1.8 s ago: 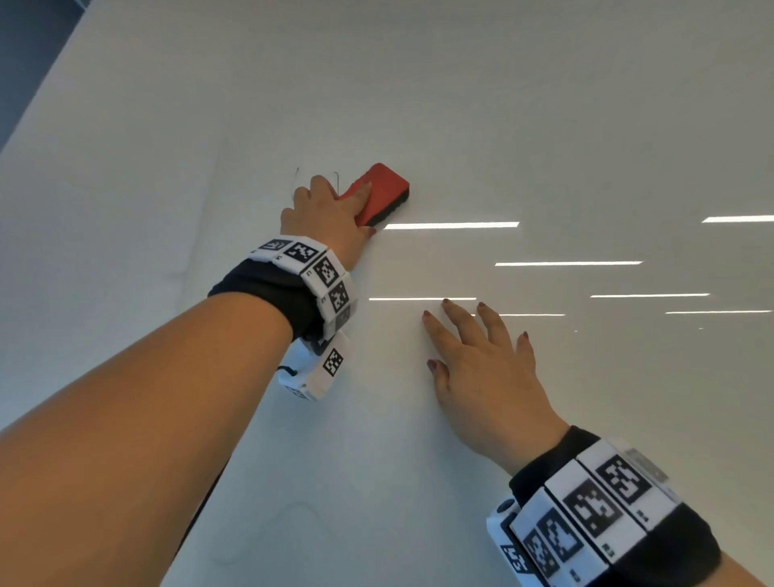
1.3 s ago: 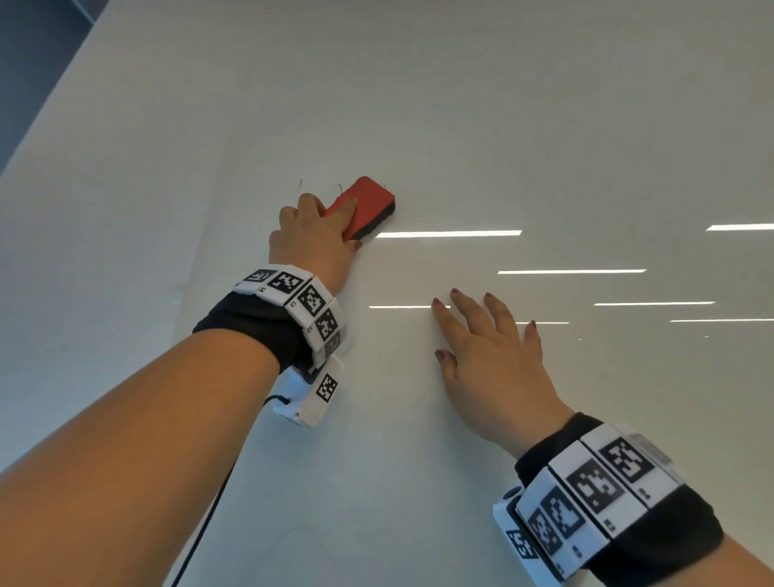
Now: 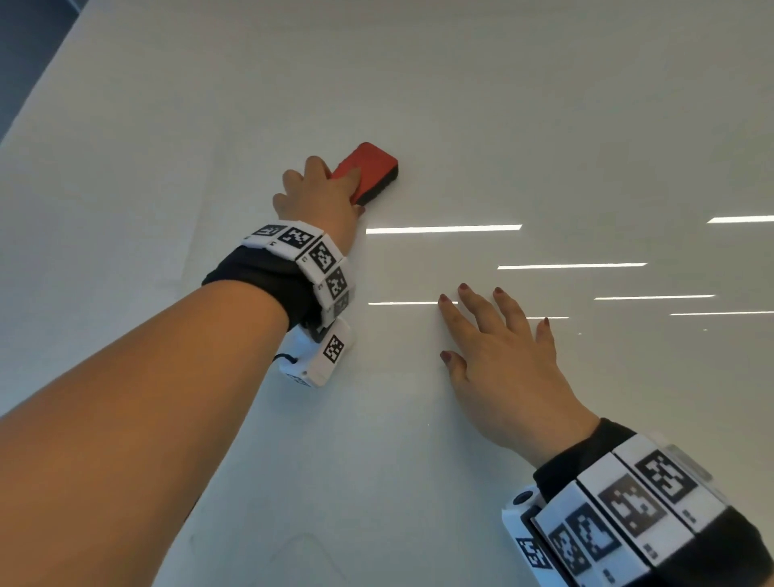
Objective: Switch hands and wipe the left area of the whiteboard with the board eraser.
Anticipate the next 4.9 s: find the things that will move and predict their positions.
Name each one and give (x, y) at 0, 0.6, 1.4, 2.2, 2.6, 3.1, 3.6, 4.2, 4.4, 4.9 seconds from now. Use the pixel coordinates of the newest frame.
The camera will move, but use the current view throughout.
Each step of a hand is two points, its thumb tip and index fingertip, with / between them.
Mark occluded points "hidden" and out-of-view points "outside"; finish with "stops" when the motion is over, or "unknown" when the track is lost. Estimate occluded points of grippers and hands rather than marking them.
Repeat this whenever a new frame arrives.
red board eraser: (360, 177) (310, 202) (336, 218) (322, 263) (254, 282) (332, 338) (280, 317) (349, 436) (332, 487) (270, 344)
left hand: (357, 202)/(353, 167) (304, 231)/(303, 188) (325, 245)/(331, 201) (311, 293)/(318, 244) (244, 314)/(251, 264) (318, 373)/(328, 316) (268, 356)/(273, 302) (336, 493)/(347, 421) (311, 549)/(327, 472) (254, 384)/(265, 328)
right hand: (447, 342)/(444, 285) (442, 343)/(443, 287) (435, 350)/(441, 294) (395, 383)/(400, 320) (404, 399)/(404, 334) (405, 412)/(404, 345) (405, 412)/(405, 345) (406, 455)/(407, 387) (414, 492)/(412, 416) (405, 494)/(410, 417)

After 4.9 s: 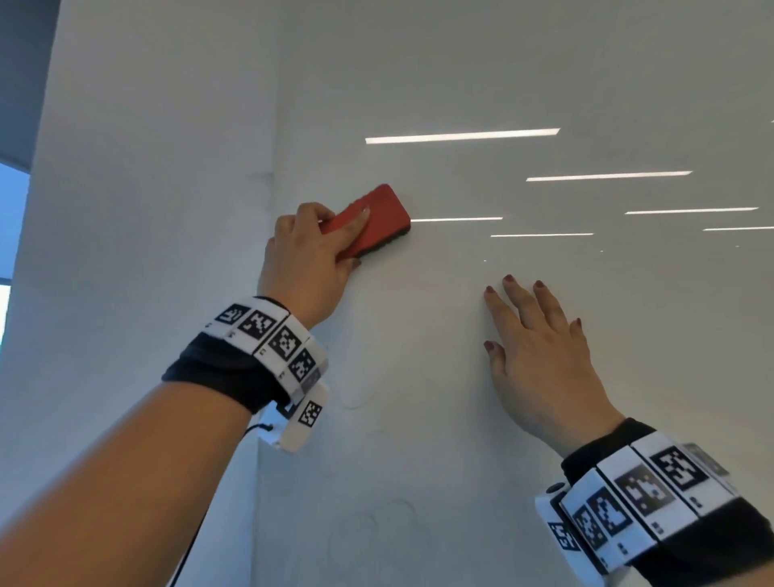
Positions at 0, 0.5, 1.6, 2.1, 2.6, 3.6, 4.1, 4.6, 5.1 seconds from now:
red board eraser: (364, 224) (354, 284) (387, 357) (393, 340) (415, 445) (378, 417) (346, 374) (362, 416) (390, 525)
left hand: (354, 258)/(359, 210) (342, 323)/(347, 273) (374, 400)/(380, 343) (381, 385)/(384, 330) (394, 487)/(413, 431) (362, 460)/(374, 402) (332, 415)/(339, 360) (346, 463)/(356, 406) (370, 573)/(387, 510)
right hand: (490, 335)/(491, 280) (488, 346)/(493, 285) (477, 409)/(478, 348) (497, 434)/(483, 368) (503, 432)/(489, 369) (492, 439)/(489, 374) (492, 445)/(490, 378) (485, 502)/(482, 429) (496, 532)/(484, 460)

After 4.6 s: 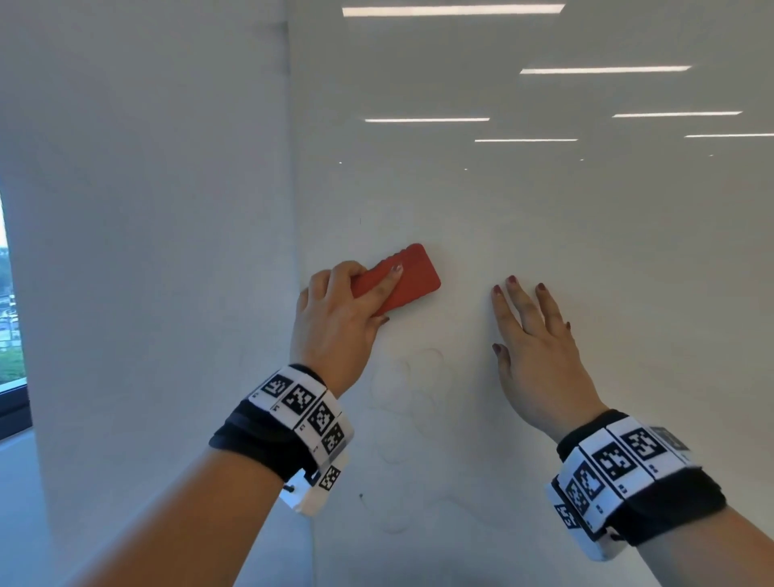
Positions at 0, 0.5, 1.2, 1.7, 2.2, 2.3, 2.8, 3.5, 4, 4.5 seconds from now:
red board eraser: (395, 280) (420, 366) (441, 387) (411, 318) (440, 429) (440, 427) (384, 399) (420, 395) (381, 426) (417, 504)
left hand: (382, 319)/(390, 271) (404, 401)/(418, 354) (426, 423)/(442, 377) (401, 353)/(407, 308) (421, 455)/(447, 420) (418, 446)/(444, 417) (372, 432)/(382, 389) (406, 429)/(421, 388) (371, 457)/(378, 415) (401, 551)/(428, 492)
right hand: (500, 343)/(500, 288) (509, 364)/(501, 312) (527, 404)/(518, 347) (529, 419)/(520, 359) (521, 422)/(518, 363) (519, 422)/(518, 363) (518, 448)/(511, 389) stops

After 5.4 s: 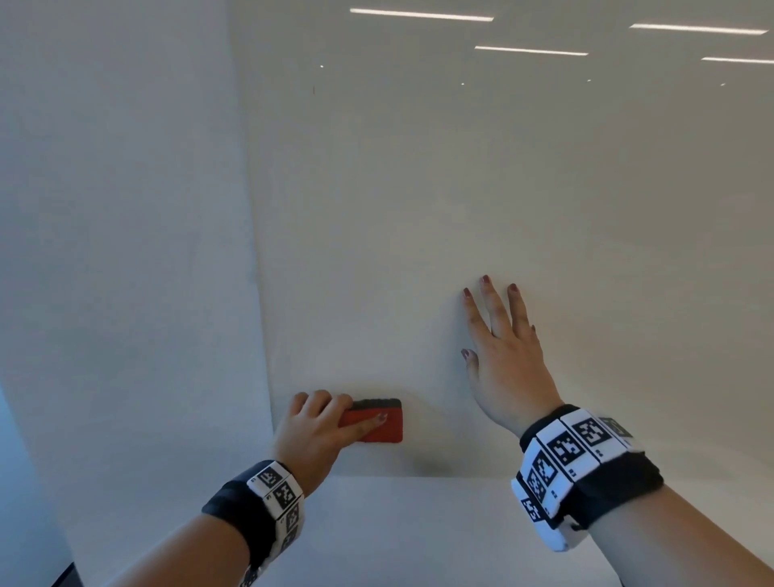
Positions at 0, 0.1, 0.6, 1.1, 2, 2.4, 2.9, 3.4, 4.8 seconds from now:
red board eraser: (366, 421) (372, 421) (388, 357) (427, 422) (463, 410) (488, 395) (452, 272) (451, 205) (500, 291)
left hand: (339, 431)/(378, 414) (339, 435)/(384, 416) (367, 384)/(393, 344) (402, 447)/(441, 413) (439, 428)/(475, 402) (462, 415)/(502, 392) (438, 309)/(455, 255) (442, 245)/(451, 184) (478, 331)/(501, 276)
right hand: (468, 346)/(469, 291) (470, 346)/(470, 290) (495, 337)/(486, 285) (542, 332)/(534, 279) (543, 340)/(532, 281) (549, 341)/(531, 284) (560, 340)/(542, 283) (545, 340)/(534, 280) (561, 324)/(567, 262)

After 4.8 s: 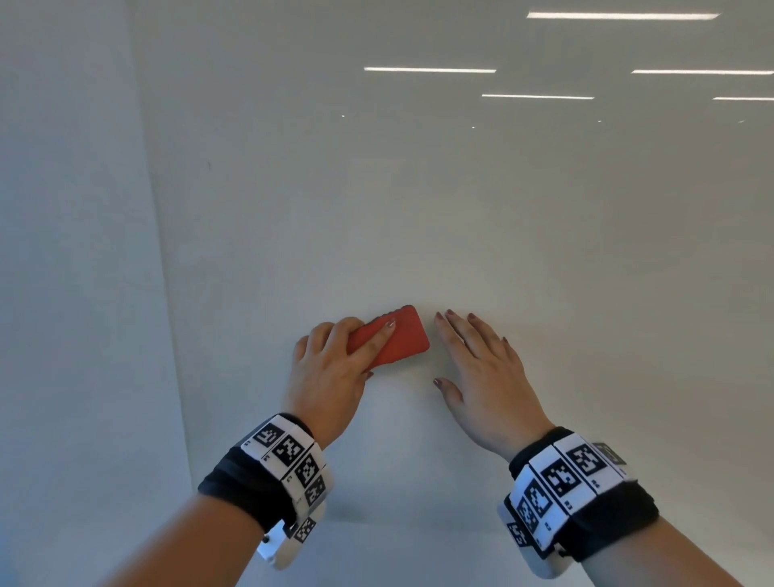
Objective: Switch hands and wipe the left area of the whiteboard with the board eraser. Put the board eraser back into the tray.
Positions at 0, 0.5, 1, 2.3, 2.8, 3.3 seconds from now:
red board eraser: (386, 338) (447, 375) (500, 470) outside outside outside
left hand: (367, 375)/(382, 324) (420, 411)/(430, 340) (469, 505)/(468, 420) outside outside outside
right hand: (437, 372)/(442, 312) (456, 411)/(469, 328) (520, 503)/(520, 429) outside outside outside

